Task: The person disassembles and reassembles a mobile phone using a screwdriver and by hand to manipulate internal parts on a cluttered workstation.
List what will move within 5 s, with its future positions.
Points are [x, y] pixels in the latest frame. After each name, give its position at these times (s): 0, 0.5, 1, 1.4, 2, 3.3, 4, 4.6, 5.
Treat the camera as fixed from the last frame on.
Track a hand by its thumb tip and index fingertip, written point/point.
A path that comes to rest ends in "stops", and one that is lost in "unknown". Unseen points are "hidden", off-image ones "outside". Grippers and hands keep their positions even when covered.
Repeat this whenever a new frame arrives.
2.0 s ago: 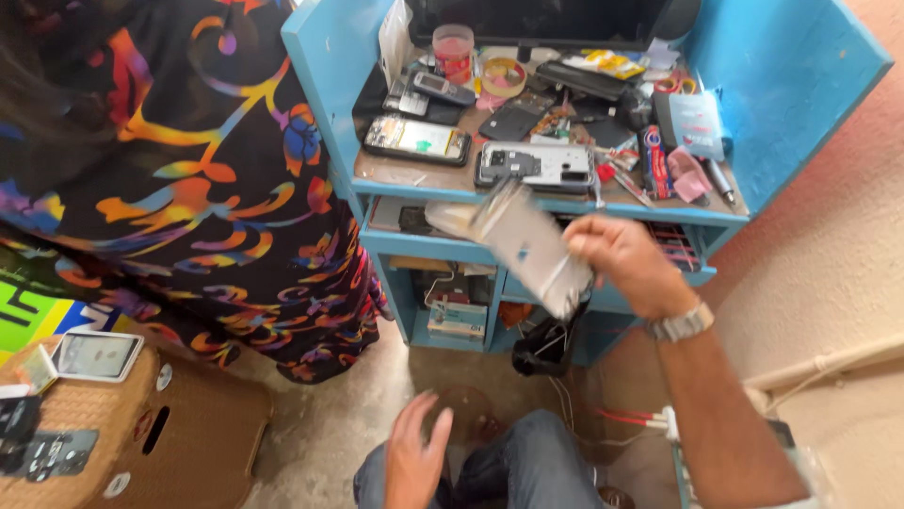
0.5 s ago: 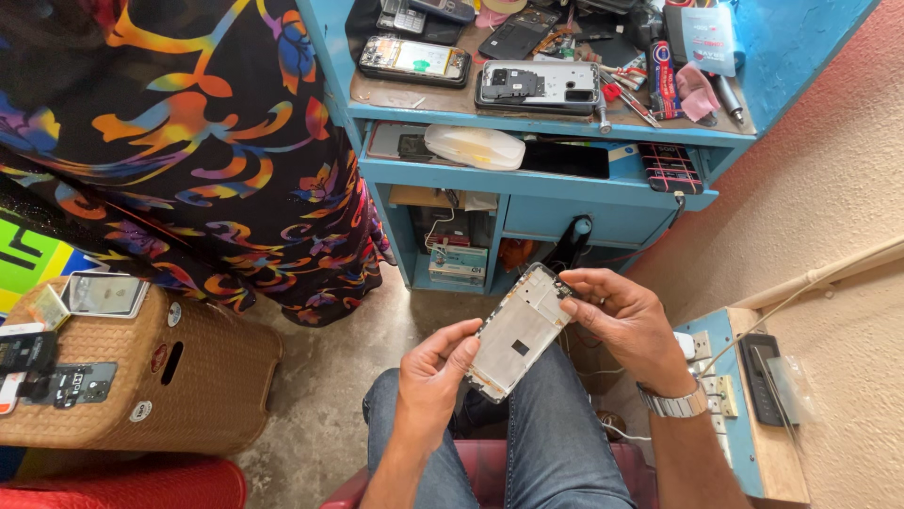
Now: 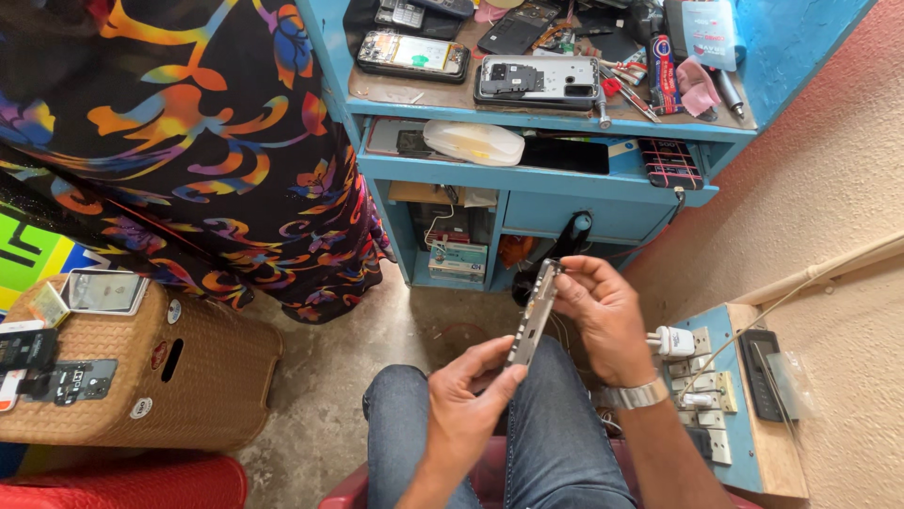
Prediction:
silver phone midframe: [534, 317] [517, 318] [527, 298] [540, 299] [547, 289] [549, 286] [547, 287] [524, 302] [521, 300]
left hand: [519, 371]/[511, 338] [525, 364]/[512, 332] [552, 381]/[525, 340] [540, 393]/[548, 363] [521, 385]/[528, 349] [524, 358]/[510, 345] [518, 367]/[514, 352] stops
right hand: [563, 279]/[560, 262] [551, 288]/[525, 254] [540, 301]/[517, 259] [571, 289]/[520, 254] [593, 267]/[525, 237] [598, 259]/[532, 233] [601, 266]/[534, 232] [530, 307]/[528, 249] [527, 309]/[528, 249]

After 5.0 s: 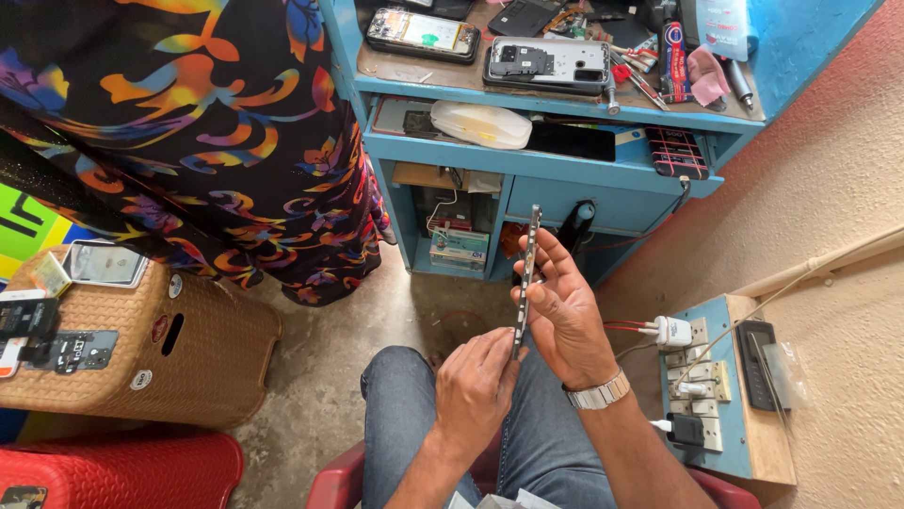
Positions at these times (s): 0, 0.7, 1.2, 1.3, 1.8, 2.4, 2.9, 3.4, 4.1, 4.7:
silver phone midframe: [527, 283] [509, 263] [511, 262] [513, 261] [529, 269] [493, 283] [496, 283] [508, 274] [508, 264] [474, 286]
left hand: [522, 355]/[515, 334] [500, 335]/[513, 331] [500, 333]/[511, 333] [502, 332]/[512, 330] [513, 341]/[506, 324] [473, 307]/[488, 295] [476, 308]/[490, 295] [490, 297]/[497, 285] [495, 289]/[499, 277] [458, 304]/[463, 295]
right hand: [534, 291]/[535, 233] [529, 279]/[538, 232] [531, 279]/[541, 233] [531, 280]/[540, 233] [539, 274]/[548, 236] [513, 303]/[520, 266] [518, 300]/[522, 269] [540, 257]/[542, 231] [518, 214]/[522, 206] [586, 67]/[589, 75]

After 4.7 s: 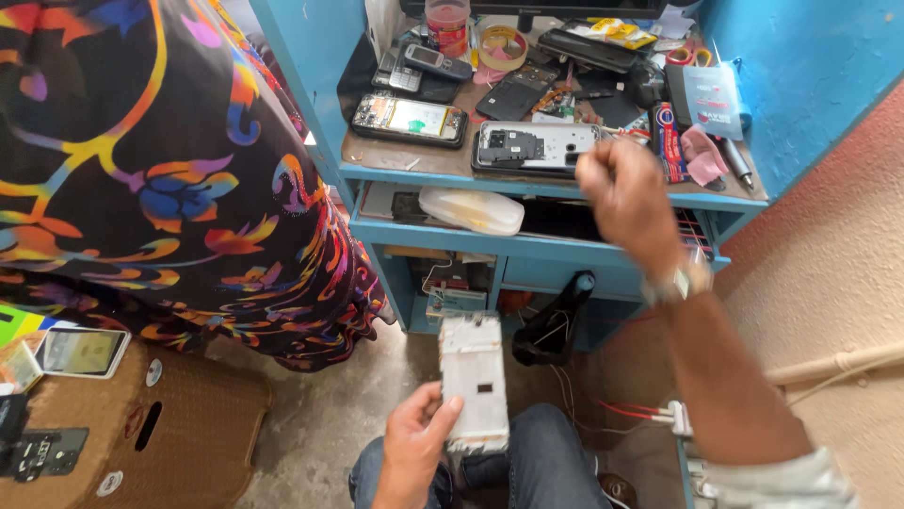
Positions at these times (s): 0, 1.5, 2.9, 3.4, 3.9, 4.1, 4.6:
silver phone midframe: [473, 382] [443, 400] stops
backless silver and black smartphone: [534, 147] [526, 138] [705, 53] [688, 65] [724, 98] stops
black phone back cover: [517, 92] [517, 92] [517, 92] [517, 92] [513, 94] [514, 96] [513, 127]
left hand: [455, 404]/[461, 391] [428, 418]/[432, 405] stops
right hand: [584, 165]/[587, 169] [554, 178]/[543, 110] [689, 85]/[758, 38] [659, 89]/[706, 60] [518, 125]/[520, 124] [525, 130]/[529, 130] [533, 175]/[536, 169]

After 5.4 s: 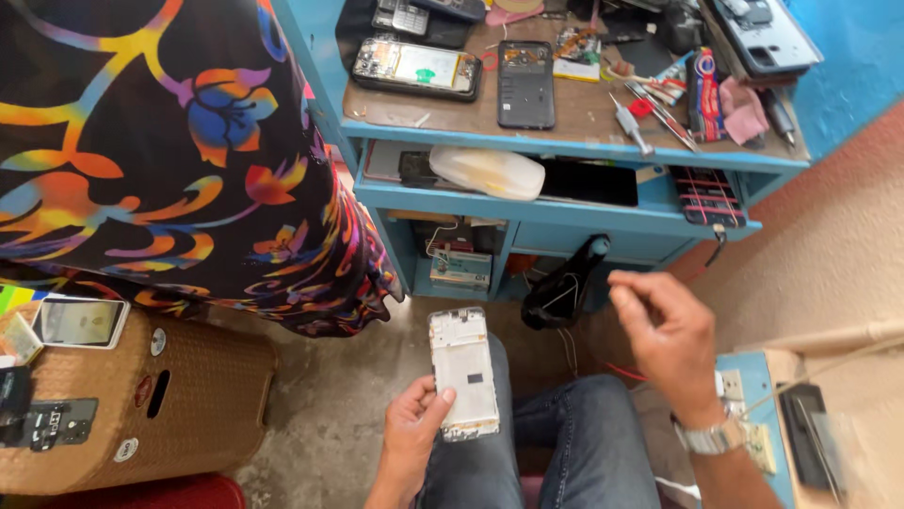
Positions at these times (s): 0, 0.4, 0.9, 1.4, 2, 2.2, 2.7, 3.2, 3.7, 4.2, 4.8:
silver phone midframe: [463, 373] [472, 359] [469, 357] [484, 321] [476, 324] [477, 320] [476, 321] [475, 320] [487, 306] [490, 296] [496, 300]
phone circuit board with copper foil: [578, 45] [578, 45] [578, 45] [578, 45] [581, 31] [587, 42] [589, 83] [592, 79] [582, 81] [614, 49] [553, 151]
left hand: [448, 393]/[456, 381] [459, 381]/[465, 368] [458, 367]/[464, 354] [474, 329]/[479, 318] [468, 329]/[471, 315] [469, 325]/[473, 312] [467, 326]/[471, 314] [467, 327]/[470, 316] [479, 310]/[482, 298] [481, 303]/[487, 286] [488, 310]/[488, 284]
right hand: [617, 290]/[614, 277] [521, 376]/[510, 351] [504, 370]/[493, 358] [603, 109]/[602, 103] [577, 54]/[583, 0] [586, 72]/[585, 13] [596, 106]/[580, 51] [582, 102]/[617, 82] [580, 106]/[612, 71] [619, 57]/[635, 58] [576, 145]/[576, 142]

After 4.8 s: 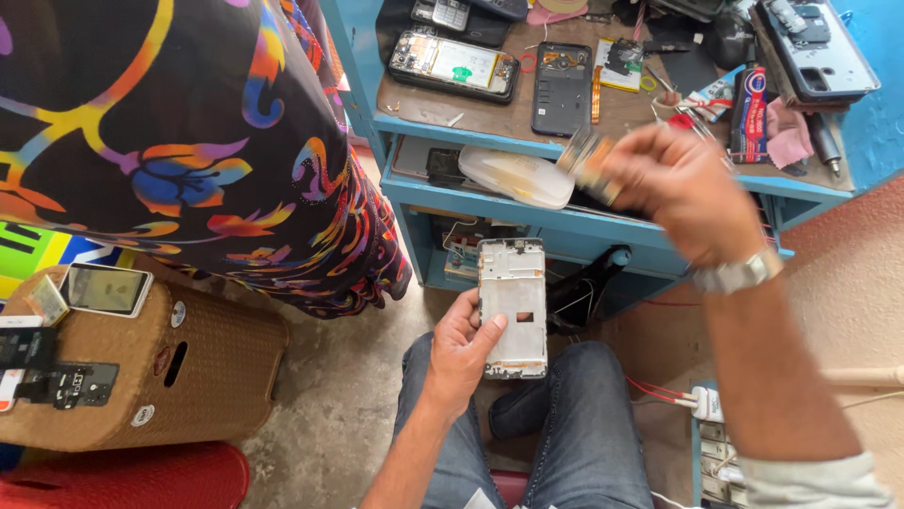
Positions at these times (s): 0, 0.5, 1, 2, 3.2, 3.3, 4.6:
silver phone midframe: [513, 308] [520, 339] [528, 355] [522, 361] stops
phone circuit board with copper foil: [592, 164] [524, 301] [533, 321] [533, 329] [533, 334] stops
left hand: [503, 318]/[505, 290] [510, 347]/[509, 313] [519, 364]/[518, 331] [516, 349]/[516, 322] [506, 327]/[521, 325] [507, 327]/[521, 321] [512, 334]/[519, 319]
right hand: [615, 158]/[615, 154] [551, 284]/[540, 267] [548, 301]/[552, 285] [554, 307]/[551, 298] [552, 320]/[549, 299] [553, 322]/[550, 301] [553, 321]/[558, 305]

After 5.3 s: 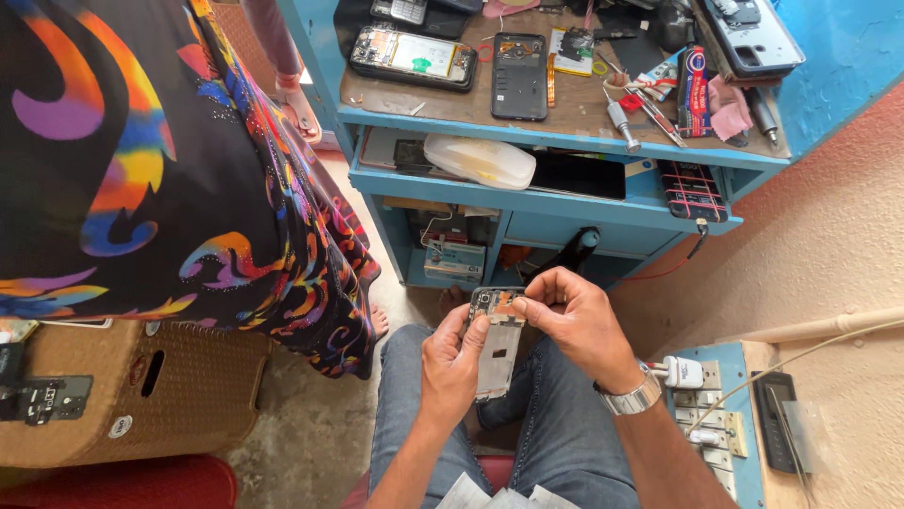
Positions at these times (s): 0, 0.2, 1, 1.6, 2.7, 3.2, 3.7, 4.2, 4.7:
silver phone midframe: [493, 344] [495, 348] [493, 355] [491, 336] [490, 320] [491, 328] [497, 337] stops
phone circuit board with copper foil: [499, 305] [499, 307] [497, 307] [488, 289] [493, 279] [492, 285] [494, 294] [492, 297] [494, 287]
left hand: [485, 317]/[489, 304] [485, 318]/[490, 306] [473, 316]/[490, 311] [472, 302]/[485, 295] [480, 296]/[480, 274] [473, 298]/[483, 279] [486, 296]/[485, 282] [485, 290]/[488, 283] [482, 293]/[489, 290]
right hand: [520, 303]/[526, 297] [521, 304]/[528, 296] [526, 306]/[513, 294] [514, 302]/[518, 273] [517, 276]/[524, 271] [511, 282]/[513, 269] [510, 296]/[504, 291] [511, 296]/[504, 291] [516, 289]/[504, 286]

